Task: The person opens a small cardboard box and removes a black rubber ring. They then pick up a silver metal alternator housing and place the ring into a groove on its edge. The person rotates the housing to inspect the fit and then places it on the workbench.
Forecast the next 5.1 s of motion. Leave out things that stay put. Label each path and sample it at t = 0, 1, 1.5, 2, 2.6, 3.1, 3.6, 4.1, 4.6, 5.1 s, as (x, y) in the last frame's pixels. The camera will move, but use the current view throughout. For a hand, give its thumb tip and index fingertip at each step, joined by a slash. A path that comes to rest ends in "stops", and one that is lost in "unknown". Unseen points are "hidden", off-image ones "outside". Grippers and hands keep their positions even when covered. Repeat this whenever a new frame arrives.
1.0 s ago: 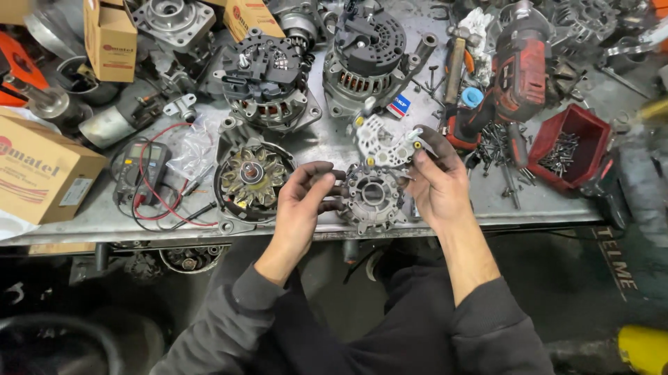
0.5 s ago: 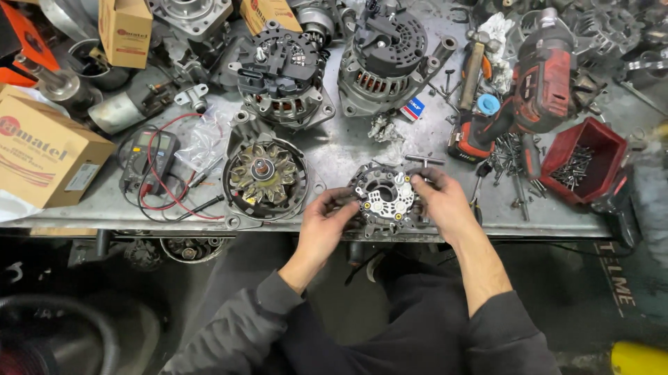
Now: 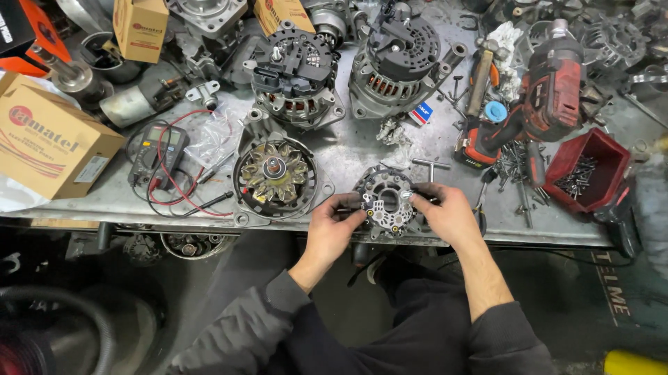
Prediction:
silver alternator housing: (388, 205) (388, 205) (388, 205) (388, 205) (388, 205) (387, 197) (389, 197) (417, 199) (411, 202) (407, 202)
perforated rectifier plate: (388, 206) (395, 179) (393, 184) (394, 184) (390, 184) (393, 186) (394, 186) (412, 187) (403, 192) (397, 189)
left hand: (363, 212)/(360, 198) (390, 185)/(386, 172) (377, 179)/(382, 171) (367, 184)/(374, 176) (370, 197)/(368, 182) (373, 209)/(370, 183) (376, 220)/(376, 187) (407, 207)/(411, 187) (395, 219)/(408, 195) (391, 222)/(407, 195)
right hand: (412, 198)/(415, 187) (403, 188)/(400, 183) (414, 189)/(416, 170) (413, 185)/(418, 175) (411, 190)/(419, 181) (403, 208)/(420, 179) (421, 216)/(431, 177) (430, 224)/(427, 187) (424, 207)/(423, 195) (420, 203)/(417, 196)

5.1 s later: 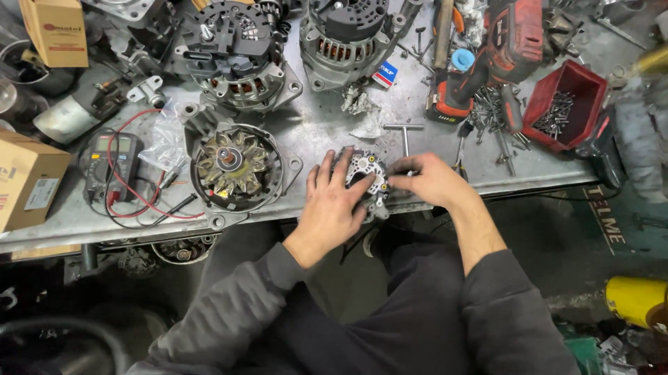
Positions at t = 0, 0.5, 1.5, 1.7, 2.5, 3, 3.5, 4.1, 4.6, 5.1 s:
silver alternator housing: (362, 187) (356, 197) (419, 373) outside outside outside outside outside outside outside
perforated rectifier plate: (363, 172) (357, 184) (415, 319) (436, 339) (425, 338) (459, 342) (440, 349) (419, 345) (416, 342) (394, 343)
left hand: (362, 207)/(375, 176) (374, 236)/(364, 179) outside/(406, 306) outside/(440, 344) outside/(416, 353) outside/(440, 357) outside/(441, 359) outside/(401, 341) outside/(396, 348) outside/(396, 357)
right hand: (393, 182)/(390, 175) (392, 195)/(384, 177) (426, 368)/(446, 319) outside/(476, 351) (420, 371)/(457, 322) outside/(513, 369) outside/(462, 345) outside/(440, 338) outside/(442, 339) (392, 365)/(423, 335)

